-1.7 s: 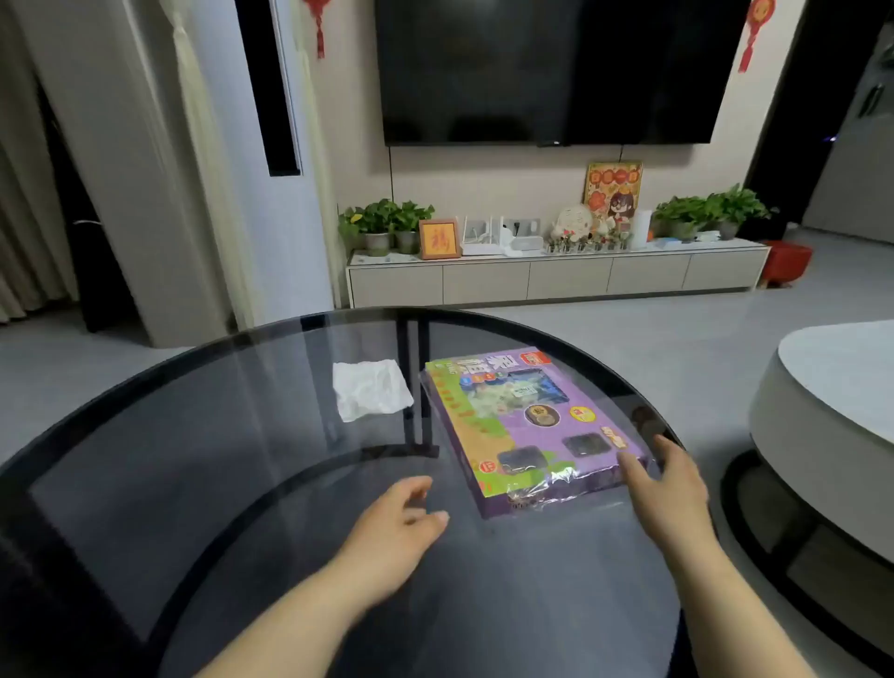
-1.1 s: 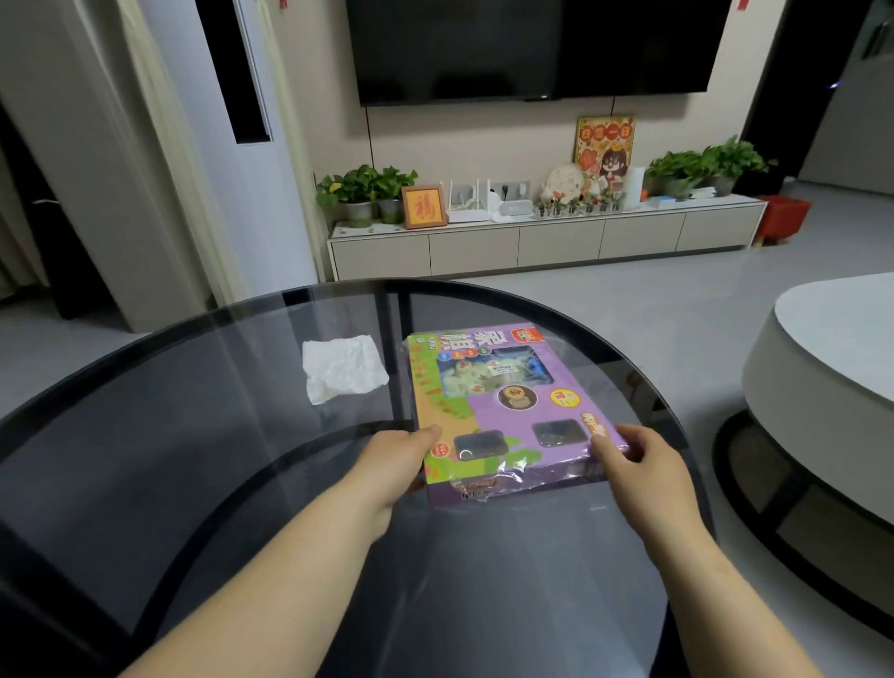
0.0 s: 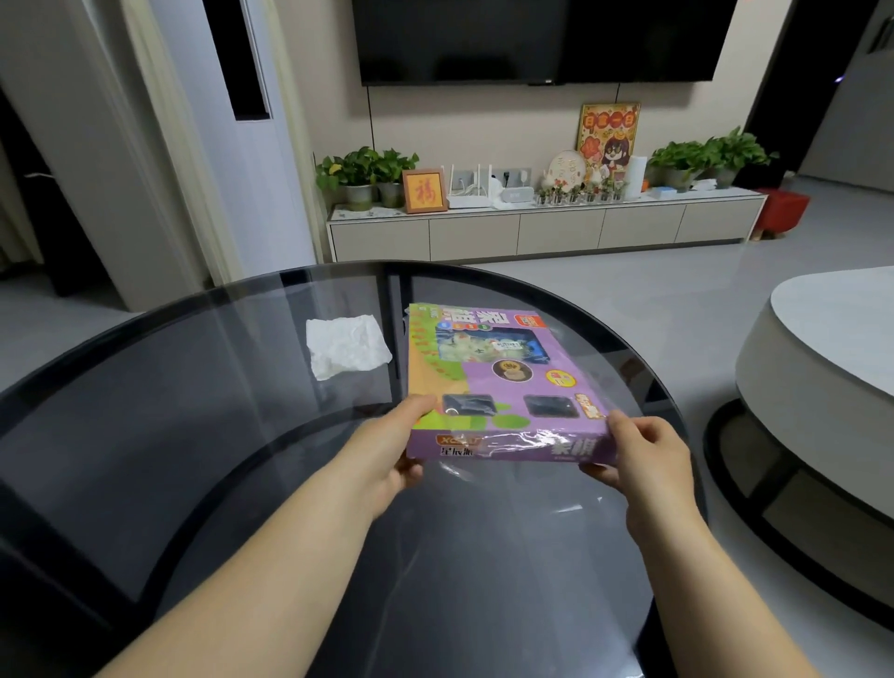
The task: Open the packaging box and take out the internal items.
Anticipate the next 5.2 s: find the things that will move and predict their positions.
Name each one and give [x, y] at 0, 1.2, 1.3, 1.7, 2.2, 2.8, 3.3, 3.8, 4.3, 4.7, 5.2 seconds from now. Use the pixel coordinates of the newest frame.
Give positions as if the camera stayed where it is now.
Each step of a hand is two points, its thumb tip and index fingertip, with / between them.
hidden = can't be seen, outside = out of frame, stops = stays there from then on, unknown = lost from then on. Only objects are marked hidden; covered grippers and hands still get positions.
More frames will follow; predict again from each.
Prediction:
purple chess set box: [500, 377] [340, 405] [331, 403] [309, 372] [294, 365] [288, 375] [181, 522] [172, 551] [112, 558] [111, 579] [147, 586]
clear plastic wrapper: [503, 380] [476, 350] [473, 338] [481, 321] [456, 320] stops
blue chess piece case with clear lid: [490, 347] [348, 362] [339, 360] [310, 337] [290, 332] [275, 340] [154, 477] [151, 503] [98, 508] [91, 527] [129, 539]
looped metal wire puzzle: hidden [392, 466] [382, 464] [362, 417] [351, 403] [354, 398] hidden hidden hidden hidden hidden
left hand: [441, 397]/[441, 412] [245, 452]/[264, 465] [234, 450]/[255, 464] [233, 427]/[252, 434] [222, 424]/[242, 428] [224, 434]/[240, 438] [75, 622]/[130, 636] outside/[133, 649] outside/[89, 601] outside/[105, 647] outside
right hand: [608, 408]/[605, 426] [551, 360]/[551, 335] [550, 358]/[546, 332] [543, 330]/[551, 321] [414, 375]/[431, 345] [401, 378]/[397, 387] [340, 494]/[338, 504] [331, 553]/[348, 528] [281, 583]/[248, 535] [245, 592]/[244, 556] outside/[278, 645]

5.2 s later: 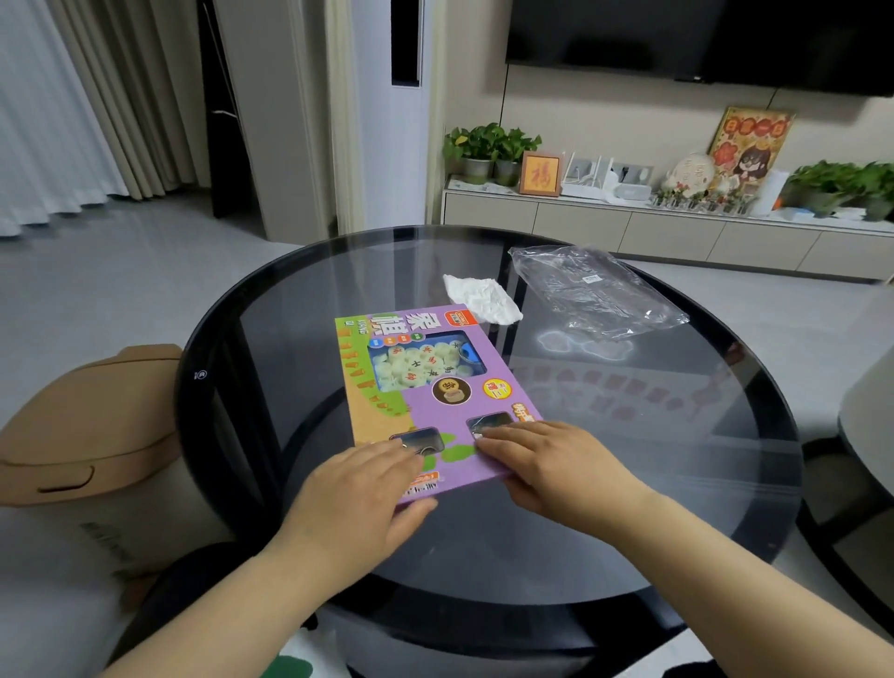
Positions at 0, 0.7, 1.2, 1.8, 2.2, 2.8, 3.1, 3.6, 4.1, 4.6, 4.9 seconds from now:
purple chess set box: [430, 393] [432, 387] [457, 385] [479, 396] [486, 402] [508, 422] [501, 416] [478, 411] [402, 399] [363, 385] [334, 373]
clear plastic insert tray: hidden hidden hidden hidden hidden [542, 434] [538, 428] [521, 424] [582, 434] [585, 430] [607, 428]
blue chess piece case with clear lid: [425, 363] [429, 361] [441, 362] [451, 370] [459, 371] [508, 410] [504, 406] [490, 405] [565, 431] [562, 426] [579, 422]
looped metal wire puzzle: hidden hidden hidden hidden hidden hidden hidden hidden [681, 479] [679, 473] [698, 466]
folded white chessboard paper: hidden hidden hidden hidden hidden hidden hidden hidden [622, 439] [621, 434] [641, 431]
left hand: [439, 491]/[418, 479] [431, 443]/[418, 469] [474, 441]/[456, 468] [540, 547]/[526, 450] [470, 482]/[474, 384] [427, 425]/[396, 422] [430, 395]/[370, 353] [404, 386]/[358, 361] [333, 385]/[264, 345] [276, 385]/[236, 352] [243, 365]/[211, 347]
right hand: [500, 479]/[476, 462] [493, 427]/[502, 410] [550, 456]/[539, 439] [558, 425]/[538, 417] [580, 447]/[552, 429] [662, 432]/[657, 433] [633, 429]/[643, 422] [630, 411]/[653, 399] [673, 412]/[691, 410] [684, 413]/[684, 402] [698, 403]/[693, 390]

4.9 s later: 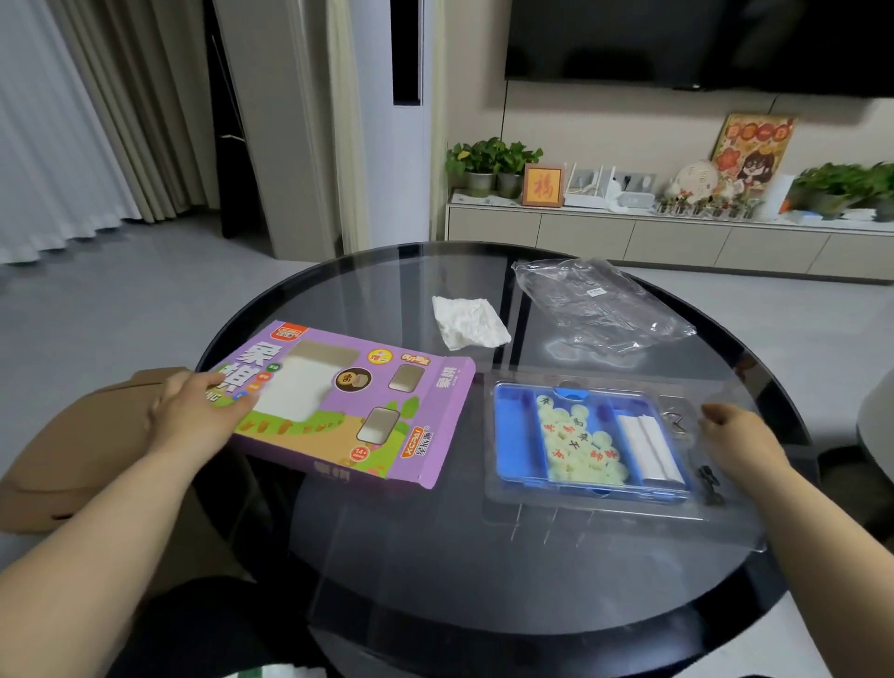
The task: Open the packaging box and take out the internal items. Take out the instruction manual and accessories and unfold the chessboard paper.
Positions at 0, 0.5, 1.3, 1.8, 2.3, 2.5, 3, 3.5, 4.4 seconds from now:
purple chess set box: [339, 396] [317, 384] [387, 291] stops
clear plastic insert tray: [615, 447] [615, 450] [533, 386] [510, 397] [493, 419] [493, 419] [493, 419] [493, 419] [531, 449]
blue chess piece case with clear lid: [587, 440] [587, 438] [518, 389] [494, 396] [485, 427] [481, 421] [491, 428] [498, 420] [741, 421]
looped metal wire puzzle: [710, 484] [712, 484] [620, 425] [598, 427] hidden hidden hidden [614, 478] [625, 487]
triangular metal wire puzzle: [675, 422] [677, 421] [569, 346] [561, 355] [548, 382] [548, 382] [548, 382] [575, 400] [611, 425]
folded white chessboard paper: [650, 449] [653, 449] [549, 363] [541, 379] hidden hidden hidden [537, 406] [762, 478]
left hand: [250, 391]/[218, 373] [406, 446]/[391, 400] [334, 330]/[355, 305] [425, 393]/[416, 356] [461, 530]/[415, 396] [452, 492]/[397, 382] [461, 500]/[400, 382] [462, 502]/[411, 386] [441, 422]/[398, 383]
right hand: [707, 421]/[701, 406] [534, 436]/[540, 398] [484, 406]/[480, 374] [449, 405]/[455, 376] [484, 390]/[471, 372] [477, 379]/[470, 359] [483, 353]/[491, 379] [475, 376]/[486, 371] [749, 378]/[753, 371]

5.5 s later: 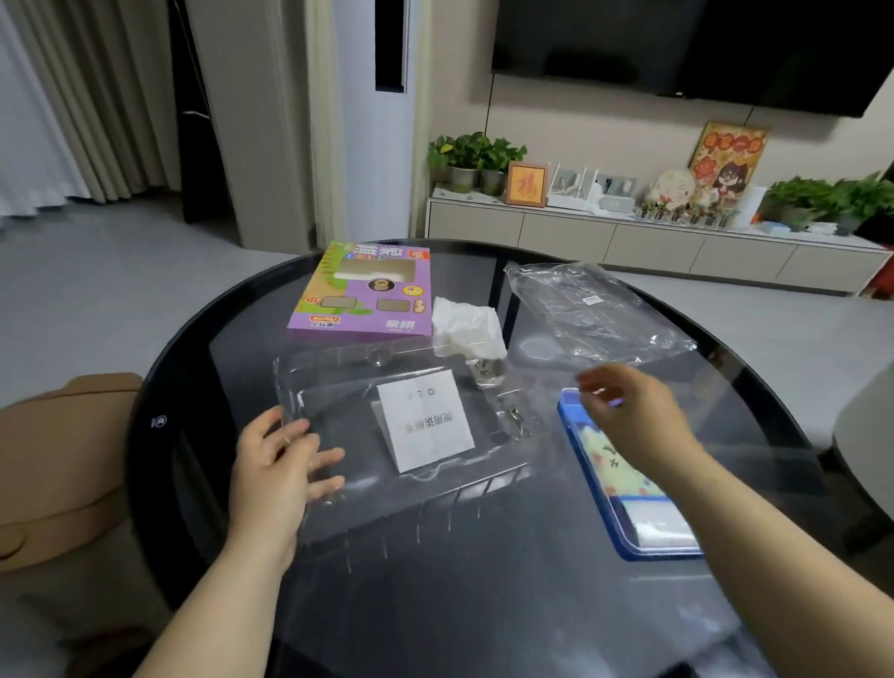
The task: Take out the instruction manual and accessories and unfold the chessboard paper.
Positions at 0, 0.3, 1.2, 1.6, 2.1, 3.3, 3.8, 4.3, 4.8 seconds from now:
clear plastic insert tray: [405, 431] [402, 427] [407, 439] [368, 422] [288, 427] [295, 432] [271, 428] [283, 430] [301, 443]
white instruction manual: [425, 419] [427, 423] [443, 392] [554, 372] [490, 408] [478, 405] stops
looped metal wire puzzle: [515, 417] hidden hidden [475, 415] [398, 407] hidden [428, 378] [422, 379] [416, 379]
triangular metal wire puzzle: [486, 372] [474, 367] [454, 370] [447, 371] [362, 362] [374, 369] [344, 362] [360, 365] [378, 383]
left hand: [307, 427]/[281, 398] [310, 421]/[284, 397] [318, 424]/[273, 400] [272, 423]/[226, 400] [166, 442]/[170, 413] [174, 432]/[164, 402] [129, 444]/[100, 409] [129, 444]/[115, 398] [142, 441]/[144, 403]
right hand: [582, 391]/[572, 375] [420, 427]/[441, 381] [467, 381]/[453, 374] [585, 391]/[563, 363] [521, 400]/[510, 378] [410, 393]/[410, 394] [426, 349]/[423, 368] [360, 340]/[362, 331] [372, 390]/[366, 375]

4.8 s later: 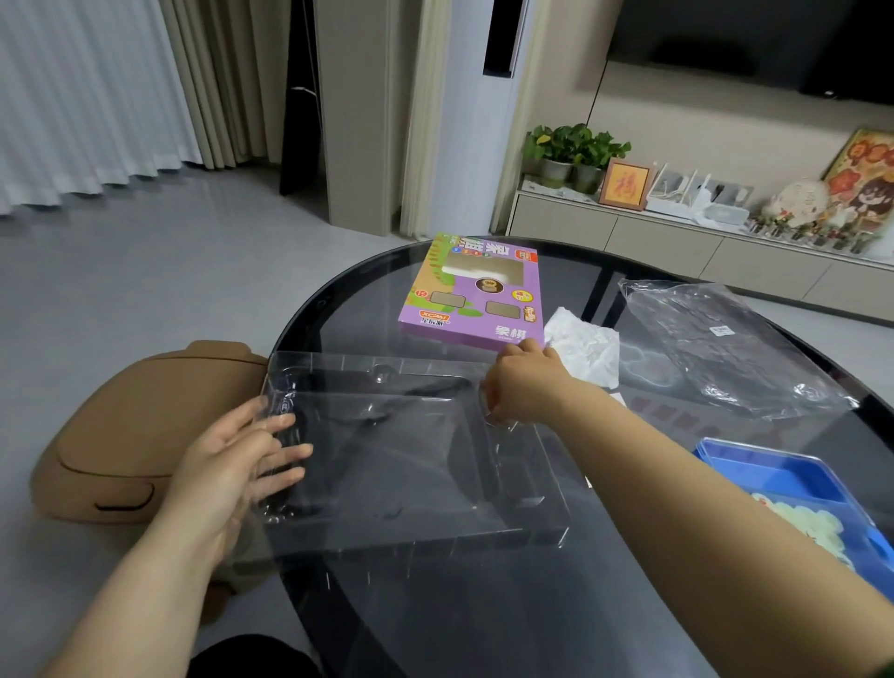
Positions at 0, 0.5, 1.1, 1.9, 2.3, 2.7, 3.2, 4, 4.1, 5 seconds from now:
purple chess set box: [476, 289] [476, 289] [476, 289] [473, 284] [458, 274] stops
clear plastic insert tray: [412, 450] [392, 432] [474, 276] [604, 307] [568, 303] stops
blue chess piece case with clear lid: [807, 531] [807, 531] [807, 531] [807, 531] [807, 531] [807, 531] [807, 531] [807, 531] [815, 563] [736, 550]
white instruction manual: [601, 441] [601, 441] [601, 441] [601, 441] [601, 441] [601, 441] [597, 448] [658, 390] stops
triangular metal wire puzzle: [494, 398] [553, 357] [564, 415] stops
folded white chessboard paper: outside outside outside outside outside outside outside outside [888, 637] [818, 654]
left hand: [276, 430]/[276, 389] [261, 426]/[245, 382] [420, 321]/[360, 306] [490, 321]/[478, 294] [473, 307]/[460, 285] [511, 340]/[496, 314] [567, 433]/[560, 387] [574, 393]/[570, 387] [624, 443]/[635, 430] [762, 635]/[699, 498]
right hand: [489, 407]/[481, 388] [547, 350]/[555, 359] [590, 323]/[574, 327] [659, 325]/[655, 323] [631, 312]/[643, 306] [636, 306]/[650, 284] [604, 435]/[607, 405] [769, 430]/[764, 414] [825, 480]/[816, 461] [791, 542]/[820, 574]

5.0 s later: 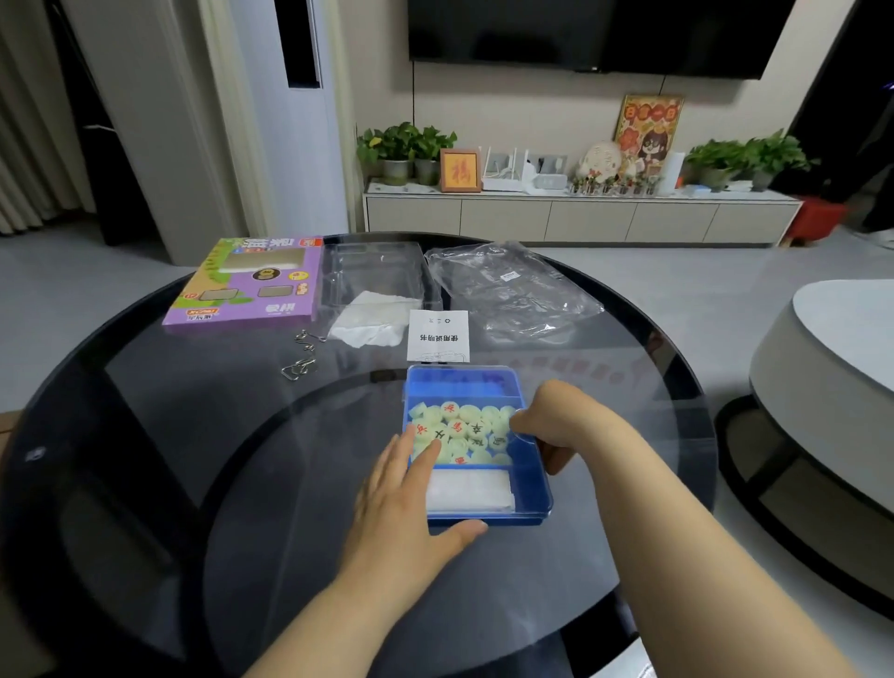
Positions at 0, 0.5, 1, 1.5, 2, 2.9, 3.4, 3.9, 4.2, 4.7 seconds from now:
blue chess piece case with clear lid: [472, 442] [470, 439] [469, 446] [460, 444] [459, 442] [212, 432] [173, 388] [165, 383] stops
folded white chessboard paper: [468, 489] [458, 489] [452, 493] [447, 487] [442, 485] [175, 487] [158, 425] [135, 418] [145, 422] [216, 388]
left hand: [481, 497]/[430, 409] [475, 497]/[435, 407] [465, 512]/[431, 419] [341, 443]/[324, 408] [289, 457]/[224, 428] outside outside [5, 413]/outside [92, 419]/[72, 373] [149, 425]/[139, 346]
right hand: [519, 422]/[532, 438] [534, 433]/[534, 454] [534, 440]/[534, 454] [534, 440]/[532, 453] [532, 439]/[534, 455] [307, 404]/[294, 424] [268, 367]/[257, 394] [132, 423]/[140, 391] [159, 393]/[163, 397] [282, 370]/[275, 382]

